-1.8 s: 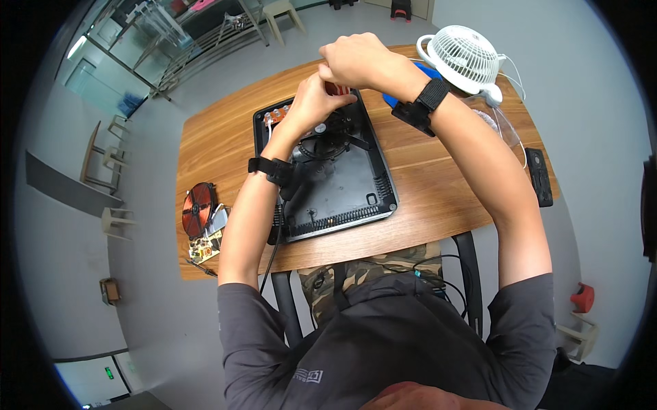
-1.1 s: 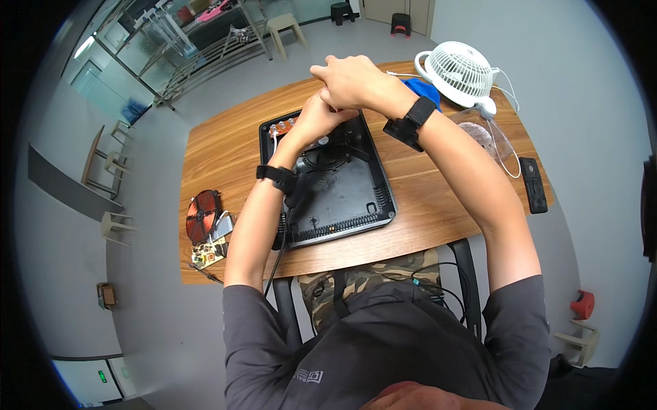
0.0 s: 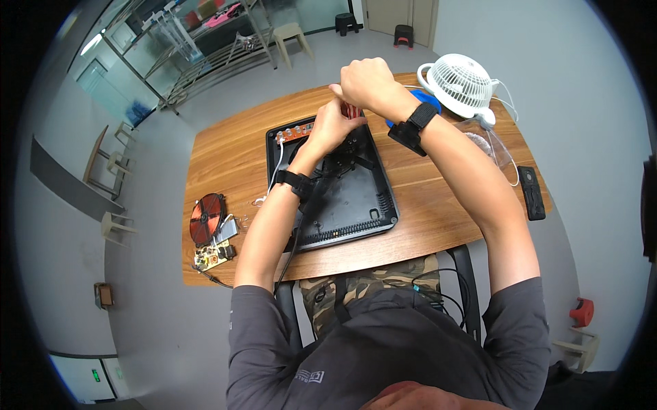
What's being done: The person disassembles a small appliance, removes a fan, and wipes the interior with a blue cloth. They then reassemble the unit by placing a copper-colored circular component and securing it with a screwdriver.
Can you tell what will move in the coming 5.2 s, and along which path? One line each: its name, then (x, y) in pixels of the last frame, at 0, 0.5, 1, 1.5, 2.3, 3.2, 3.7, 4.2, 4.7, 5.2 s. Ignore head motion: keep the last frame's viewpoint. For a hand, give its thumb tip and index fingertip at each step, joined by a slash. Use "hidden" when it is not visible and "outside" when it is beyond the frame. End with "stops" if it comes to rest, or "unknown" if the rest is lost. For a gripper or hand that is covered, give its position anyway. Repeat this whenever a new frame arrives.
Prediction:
red and white screwdriver: (351, 110) (342, 113) (349, 112) (353, 111) (349, 111) (323, 94) (290, 126) (296, 125) stops
left hand: (365, 119)/(350, 112) (358, 121)/(349, 117) (357, 120)/(354, 113) (364, 124)/(352, 109) (349, 143)/(348, 135) (311, 127)/(309, 121) (259, 183)/(259, 179) (263, 151)/(261, 146) (292, 129)/(293, 119) (293, 129)/(295, 124)
right hand: (339, 88)/(353, 90) (332, 93)/(340, 87) (342, 91)/(345, 85) (344, 93)/(359, 90) (335, 97)/(351, 83) (321, 76)/(343, 69) (274, 113)/(294, 97) (279, 115)/(297, 98) stops

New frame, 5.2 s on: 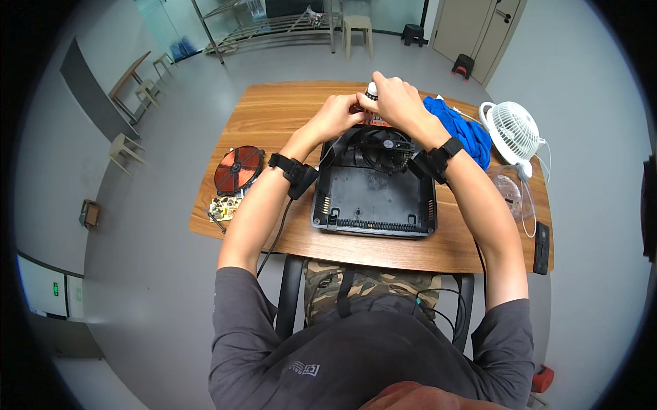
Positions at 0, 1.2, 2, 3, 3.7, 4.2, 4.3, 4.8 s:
left hand: (363, 114)/(366, 111) (364, 115)/(365, 110) (361, 115)/(364, 111) (373, 121)/(363, 111) (372, 121)/(365, 110) (374, 119)/(367, 108) (378, 124)/(368, 110) (372, 117)/(364, 108)
right hand: (357, 97)/(379, 88) (356, 98)/(377, 87) (355, 99)/(377, 88) (356, 89)/(371, 90) (356, 92)/(363, 84) (359, 93)/(374, 97) (362, 98)/(371, 97) (357, 95)/(368, 97)

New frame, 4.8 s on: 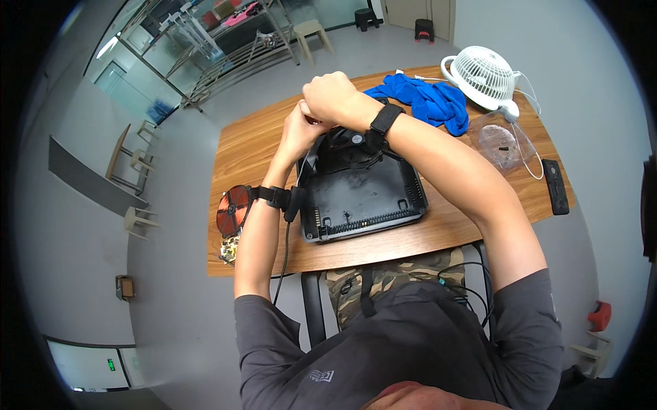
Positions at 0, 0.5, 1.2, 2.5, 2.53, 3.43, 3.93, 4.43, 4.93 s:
red and white screwdriver: (312, 119) (313, 117) (309, 117) (312, 121) (312, 121) (317, 125) (290, 116) (263, 117) (420, 95)
left hand: (330, 119)/(320, 114) (332, 121)/(323, 114) (334, 126)/(324, 120) (324, 149)/(325, 145) (323, 149)/(324, 144) (330, 145)/(323, 142) (302, 142)/(296, 139) (267, 176)/(266, 173) (277, 182)/(275, 178)
right hand: (306, 106)/(317, 103) (301, 108)/(315, 97) (305, 111)/(314, 95) (307, 113)/(312, 96) (307, 113)/(312, 96) (304, 107)/(316, 95) (284, 98)/(300, 85) (264, 89)/(287, 82) (405, 71)/(422, 66)

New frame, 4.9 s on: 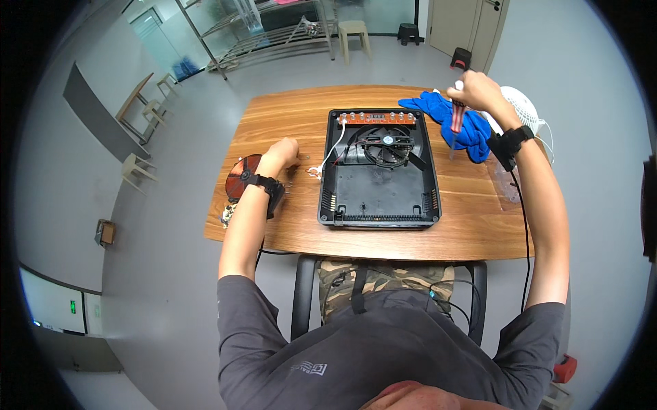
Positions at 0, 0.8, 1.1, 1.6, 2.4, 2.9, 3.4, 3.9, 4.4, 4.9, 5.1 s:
red and white screwdriver: (457, 117) (451, 167) (450, 168) (449, 166) (447, 162) (447, 162) (447, 162) (447, 162) (447, 162) (452, 170) (449, 171)
black cooling fan: (387, 143) (388, 143) (388, 143) (387, 142) (357, 113) (305, 126) (309, 133) stops
left hand: (295, 162)/(294, 158) (360, 146)/(360, 135) (370, 148)/(371, 136) (369, 147)/(371, 137) (336, 120)/(339, 109) (290, 133)/(293, 124) (296, 140)/(297, 132) (297, 138)/(298, 126) (350, 120)/(350, 110) (381, 127)/(385, 118) (379, 127)/(382, 120)
right hand: (449, 92)/(464, 92) (440, 148)/(454, 147) (437, 147)/(454, 146) (402, 150)/(405, 137) (376, 122)/(383, 108) (321, 130)/(327, 118) (327, 128)/(327, 126) (327, 123)/(328, 121) (435, 114)/(444, 111) (439, 151)/(452, 151) (436, 157)/(449, 154)

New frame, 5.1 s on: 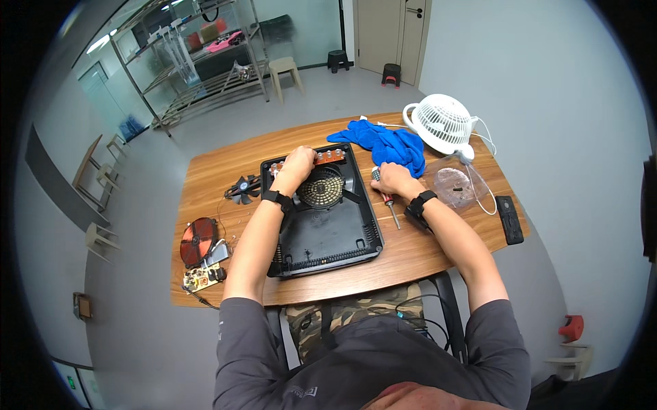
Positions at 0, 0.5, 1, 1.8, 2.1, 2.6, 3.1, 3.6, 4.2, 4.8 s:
red and white screwdriver: (386, 196) (381, 135) (335, 127) (336, 128) (335, 128) (334, 129) (333, 124) (337, 128) stops
right hand: (373, 183)/(386, 177) (372, 121)/(388, 110) (331, 116)/(344, 103) (330, 117)/(343, 104) (325, 115)/(343, 108) (327, 118)/(336, 111) (332, 113)/(340, 106) (338, 108)/(344, 107) (333, 112)/(335, 105) (337, 108)/(347, 100)

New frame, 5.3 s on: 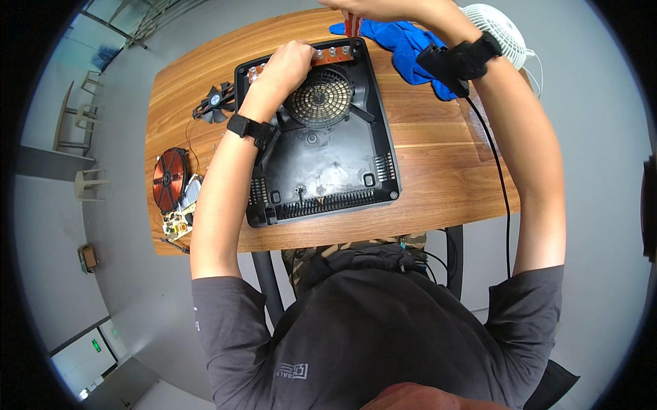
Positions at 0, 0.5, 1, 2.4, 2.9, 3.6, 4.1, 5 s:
left hand: (305, 64)/(311, 57) (307, 66)/(313, 57) (306, 65)/(312, 58) (309, 64)/(312, 60) (308, 65)/(311, 61) (306, 67)/(310, 60) (326, 57)/(319, 52) (353, 57)/(348, 55)
right hand: (333, 3)/(340, 1) outside (347, 9)/outside (347, 2)/outside (335, 2)/outside (331, 9)/outside (335, 5)/outside outside

